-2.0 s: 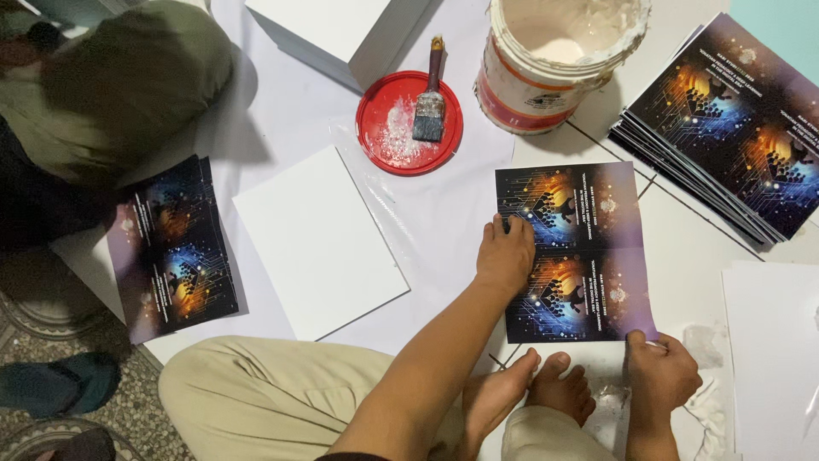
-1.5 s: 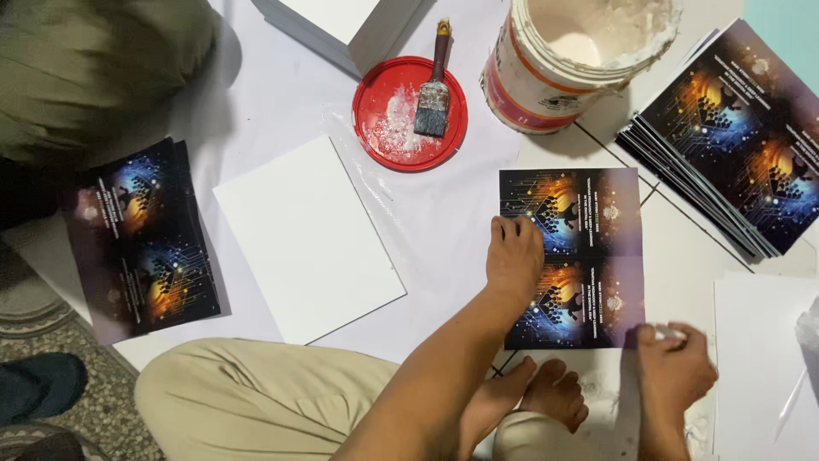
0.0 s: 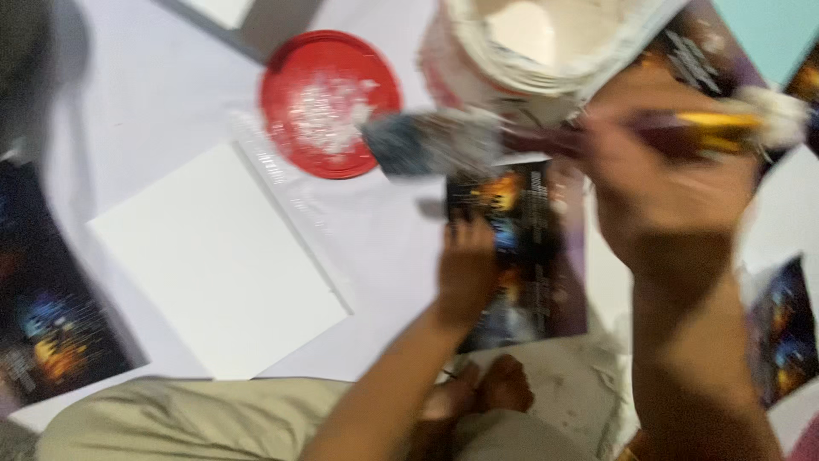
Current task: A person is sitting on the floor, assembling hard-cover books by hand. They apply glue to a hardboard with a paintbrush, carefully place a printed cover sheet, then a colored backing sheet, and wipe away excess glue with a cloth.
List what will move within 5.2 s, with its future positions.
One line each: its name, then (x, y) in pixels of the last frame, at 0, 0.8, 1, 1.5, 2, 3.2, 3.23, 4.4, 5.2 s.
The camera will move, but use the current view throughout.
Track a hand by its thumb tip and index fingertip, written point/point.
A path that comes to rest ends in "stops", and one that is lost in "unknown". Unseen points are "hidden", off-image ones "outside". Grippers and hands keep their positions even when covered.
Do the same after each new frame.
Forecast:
paintbrush with dark red handle: (563, 138) (692, 297) (701, 301) (694, 286) (661, 232) (682, 276) (681, 275) (630, 236) (628, 257)
printed cover sheet with cosmic design: (518, 254) (546, 252) (534, 249) (526, 246) (529, 252) (532, 253) (529, 253) (530, 252) (535, 240)
left hand: (486, 252)/(484, 229) (537, 223)/(549, 177) (546, 209)/(574, 147) (538, 200)/(568, 165) (531, 212)/(564, 177) (582, 220)/(580, 213) (577, 221)/(575, 213) (565, 212)/(578, 209) (537, 209)/(547, 196)
right hand: (589, 137)/(588, 134) (745, 314)/(738, 311) (749, 318)/(742, 314) (737, 302)/(740, 301) (700, 255)/(695, 250) (722, 309)/(712, 301) (721, 309)/(712, 301) (658, 259)/(655, 259) (655, 263)/(653, 266)

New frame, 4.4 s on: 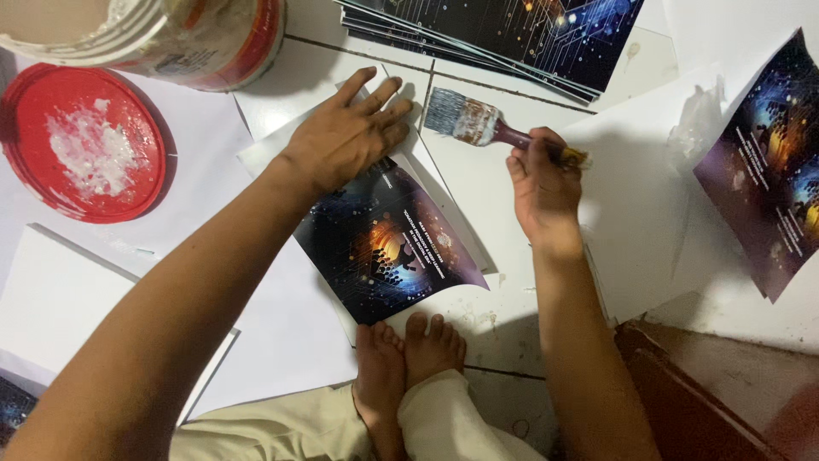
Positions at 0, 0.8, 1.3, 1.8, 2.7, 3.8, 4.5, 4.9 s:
paintbrush with dark red handle: (499, 129) (507, 156) (512, 182) (546, 271) (484, 109) (475, 124) (491, 166) (445, 87)
printed cover sheet with cosmic design: (363, 209) (370, 191) (371, 194) (366, 197) (363, 208) stops
left hand: (384, 145)/(406, 131) (355, 154)/(358, 134) (385, 186)/(363, 129) (377, 181)/(367, 137) (395, 229)/(405, 175) (391, 216)/(413, 172) (394, 223)/(415, 170) (386, 225)/(411, 169)
right hand: (539, 145)/(540, 145) (538, 152)/(537, 157) (546, 186)/(550, 188) (576, 276)/(576, 276) (508, 123)/(519, 114) (493, 131)/(495, 124) (506, 171)/(508, 167) (466, 104)/(467, 91)

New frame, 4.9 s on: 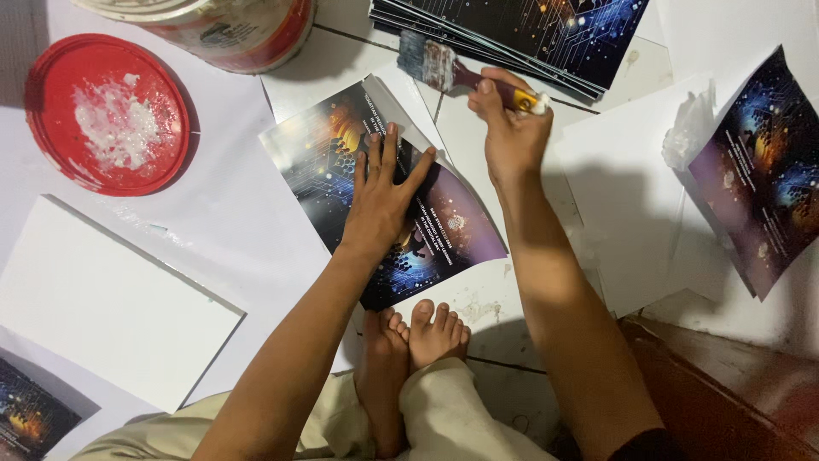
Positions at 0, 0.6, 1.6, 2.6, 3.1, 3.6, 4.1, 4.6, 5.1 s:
paintbrush with dark red handle: (468, 77) (474, 100) (135, 126) (129, 108) stops
crumpled white wiping cloth: (571, 310) (571, 310) (571, 310) (571, 310) (469, 241) (441, 209) (412, 111) (410, 118) (420, 137)
left hand: (401, 212)/(431, 155) (401, 205)/(434, 154) (413, 202)/(383, 157) (397, 205)/(390, 169) (400, 207)/(391, 171) (410, 219)/(395, 167) (395, 201)/(396, 170) (399, 211)/(393, 172) (412, 226)/(398, 170)
right hand: (489, 92)/(489, 81) (487, 112)/(488, 100) (118, 96)/(139, 105) (545, 310)/(568, 295) (473, 256)/(485, 253) (444, 219)/(445, 204) (421, 113)/(418, 95) (421, 108)/(424, 88) (426, 123)/(430, 105)

